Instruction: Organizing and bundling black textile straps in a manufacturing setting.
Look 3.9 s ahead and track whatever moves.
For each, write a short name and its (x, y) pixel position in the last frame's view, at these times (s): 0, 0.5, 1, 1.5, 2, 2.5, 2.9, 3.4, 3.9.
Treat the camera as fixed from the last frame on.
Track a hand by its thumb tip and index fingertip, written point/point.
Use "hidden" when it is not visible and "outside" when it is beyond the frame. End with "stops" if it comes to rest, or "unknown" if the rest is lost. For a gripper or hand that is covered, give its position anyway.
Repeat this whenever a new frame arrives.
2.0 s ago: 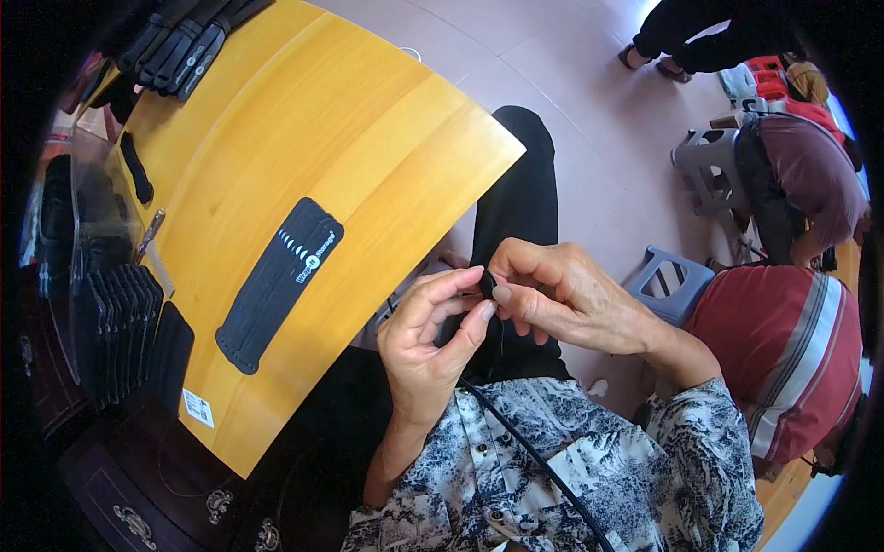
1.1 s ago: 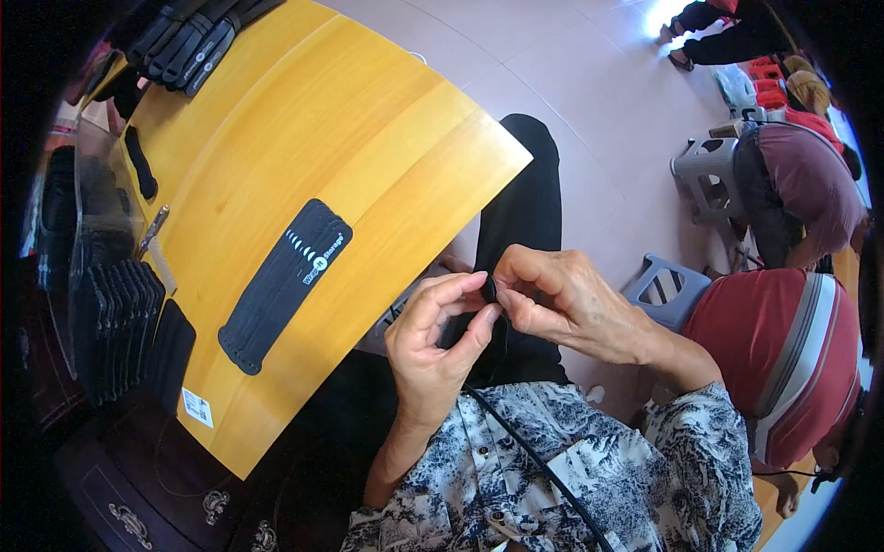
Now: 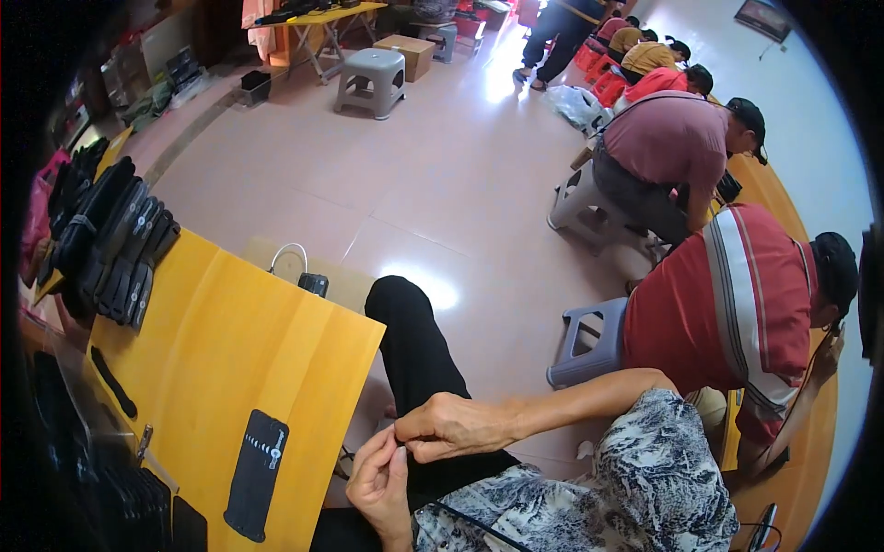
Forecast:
left hand: (401, 451)/(392, 435) (401, 463)/(393, 451) (389, 466)/(382, 452) (394, 455)/(390, 446) (388, 445)/(384, 435) (382, 432)/(382, 426) (382, 430)/(381, 421) (384, 425)/(383, 425) (387, 425)/(383, 427)
right hand: (416, 448)/(425, 440) (420, 468)/(427, 457) (407, 470)/(411, 459) (407, 465)/(407, 453) (404, 450)/(411, 441) (395, 440)/(404, 428) (393, 435)/(408, 425) (394, 430)/(409, 421) (387, 423)/(403, 419)

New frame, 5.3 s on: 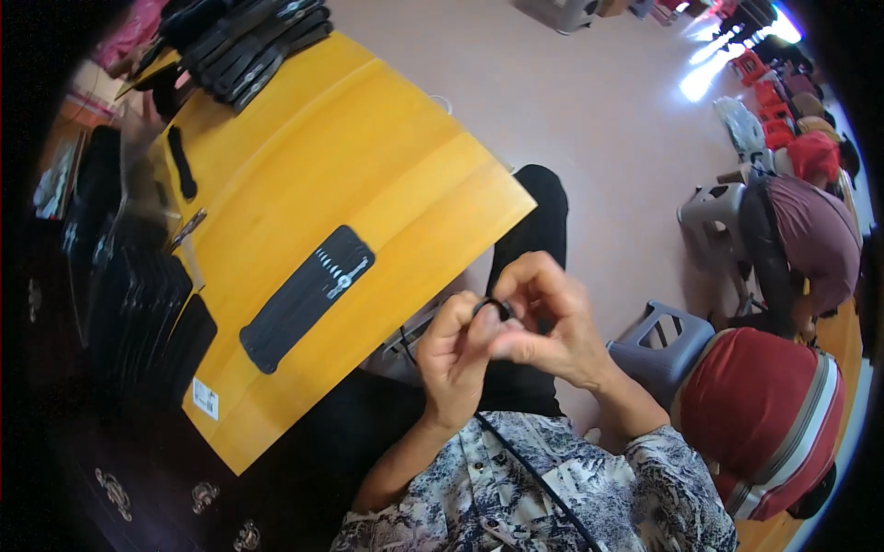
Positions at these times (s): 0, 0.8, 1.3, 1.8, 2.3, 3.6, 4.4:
black strap with white logo: (483, 305) (597, 266) (442, 382) (446, 368) (405, 356) (341, 348) (328, 325)
black strap with white logo: (500, 308) (635, 149) (581, 28) (327, 151) stops
left hand: (482, 306)/(491, 324) (558, 340)/(544, 351) (461, 433)/(454, 423) (435, 424)/(442, 423) (437, 401)/(420, 405) (294, 395)/(295, 380) (282, 371)/(274, 374)
right hand: (490, 319)/(496, 292) (656, 87)/(632, 89) outside (395, 129)/(383, 123) (449, 400)/(430, 371) (415, 280)/(408, 282) (404, 262)/(416, 257)

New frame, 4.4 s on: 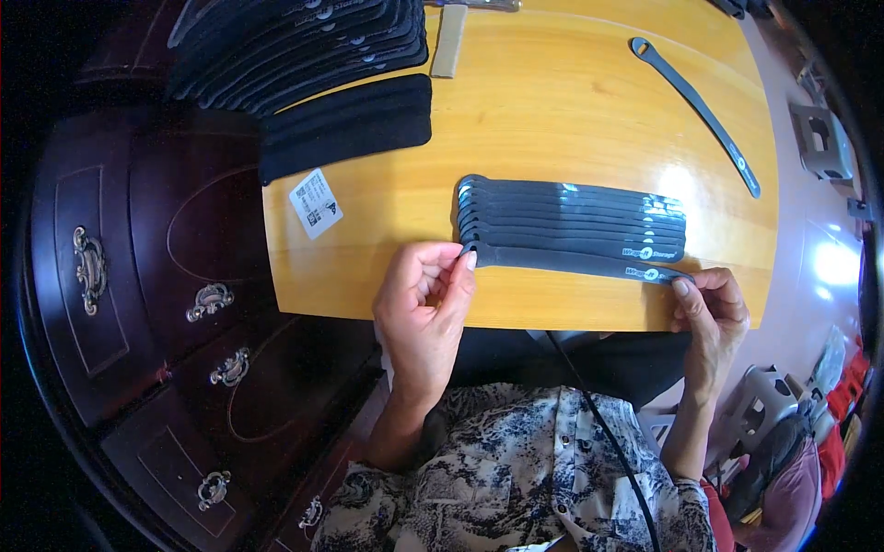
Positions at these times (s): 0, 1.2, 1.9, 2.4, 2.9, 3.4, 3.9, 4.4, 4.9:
left hand: (469, 257)/(455, 252) (472, 255)/(456, 251) (463, 252)/(449, 254) (456, 254)/(444, 255) (452, 248)/(435, 240) (452, 243)/(442, 245) (493, 227)/(516, 249) (468, 223)/(510, 230) (535, 286)/(551, 254)
right hand: (681, 279)/(688, 284) (678, 272)/(686, 279) (669, 273)/(676, 281) (668, 266)/(673, 274) (670, 256)/(683, 258) (674, 254)/(686, 264) (646, 243)/(644, 268) (718, 154)/(725, 162) (722, 173)/(728, 172)

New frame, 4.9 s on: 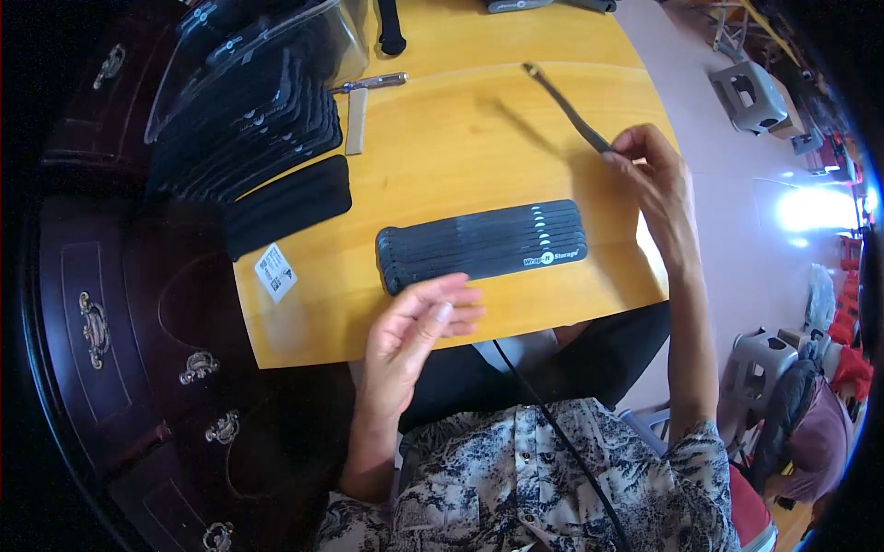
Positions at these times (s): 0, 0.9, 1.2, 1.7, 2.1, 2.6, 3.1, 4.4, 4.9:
black strap with white logo: (575, 117) (493, 308) (493, 292) (493, 286) (491, 283) (489, 282) (489, 281) (458, 280) (458, 280)
left hand: (453, 305)/(466, 278) (414, 327)/(419, 309) (398, 321)/(388, 302) (399, 307)/(390, 295) (403, 299)/(385, 286) (403, 296)/(384, 286) (396, 295)/(381, 287) (374, 289)/(373, 288) (424, 271)/(457, 278)
right hand: (610, 163)/(618, 159) (593, 302)/(591, 305) (593, 287)/(597, 289) (599, 275)/(607, 282) (602, 270)/(608, 278) (600, 265)/(606, 275) (594, 269)/(598, 273) (594, 255)/(608, 260) (536, 231)/(546, 271)

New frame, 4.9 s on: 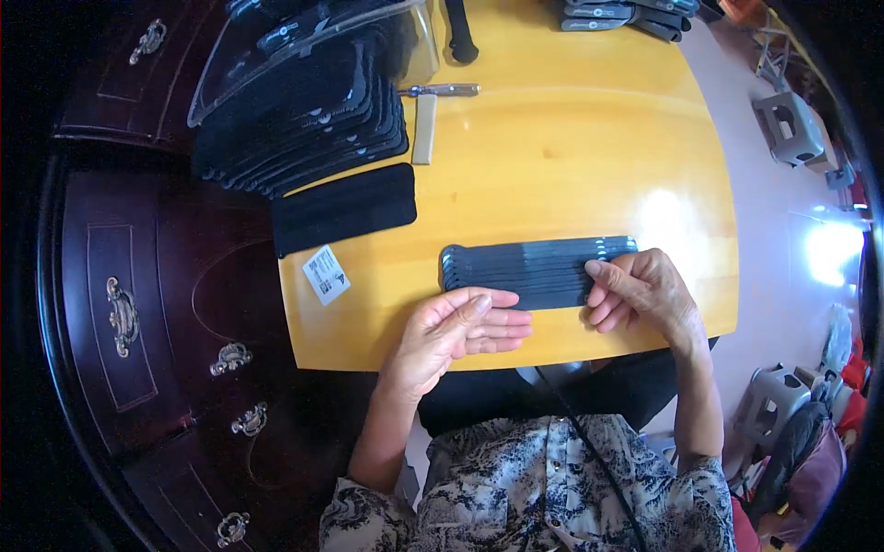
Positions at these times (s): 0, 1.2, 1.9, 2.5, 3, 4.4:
small tan cardboard strip: (424, 130) (447, 155) (433, 278) (440, 235) (434, 115) (430, 123)
left hand: (485, 291)/(513, 299) (441, 180)/(440, 166) (431, 297)/(430, 283) (435, 262)/(442, 238) (435, 139)/(438, 122) (538, 258)/(531, 198)
right hand: (595, 262)/(599, 301) (530, 305)/(500, 256) (532, 303)/(502, 253) unknown

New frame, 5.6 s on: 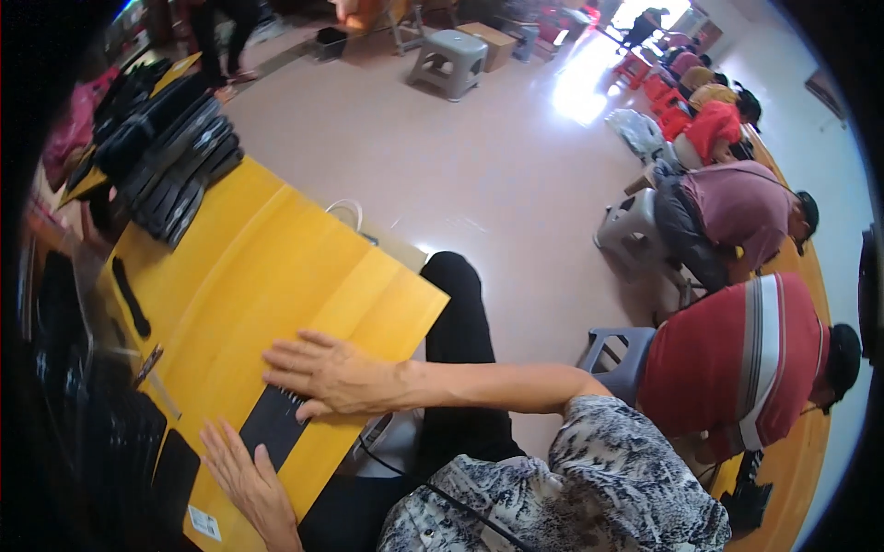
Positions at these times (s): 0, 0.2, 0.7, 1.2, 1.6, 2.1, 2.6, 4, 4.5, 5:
sheet of overlapping black straps: (274, 425) (274, 425) (278, 422) (278, 420) (274, 426) (275, 442) (261, 504) (360, 500) (362, 379) (388, 356)
left hand: (256, 448)/(218, 422) (263, 439)/(225, 410) (267, 434)/(230, 408) (262, 434)/(230, 405) unknown
right hand: (303, 420)/(269, 374) (312, 411)/(278, 364) (314, 392)/(289, 357) (296, 391)/(296, 359) (298, 389)/(298, 369) (306, 428)/(295, 415) (297, 546)/(277, 539) (400, 511)/(355, 467) (407, 389)/(407, 383) (415, 370)/(418, 372)

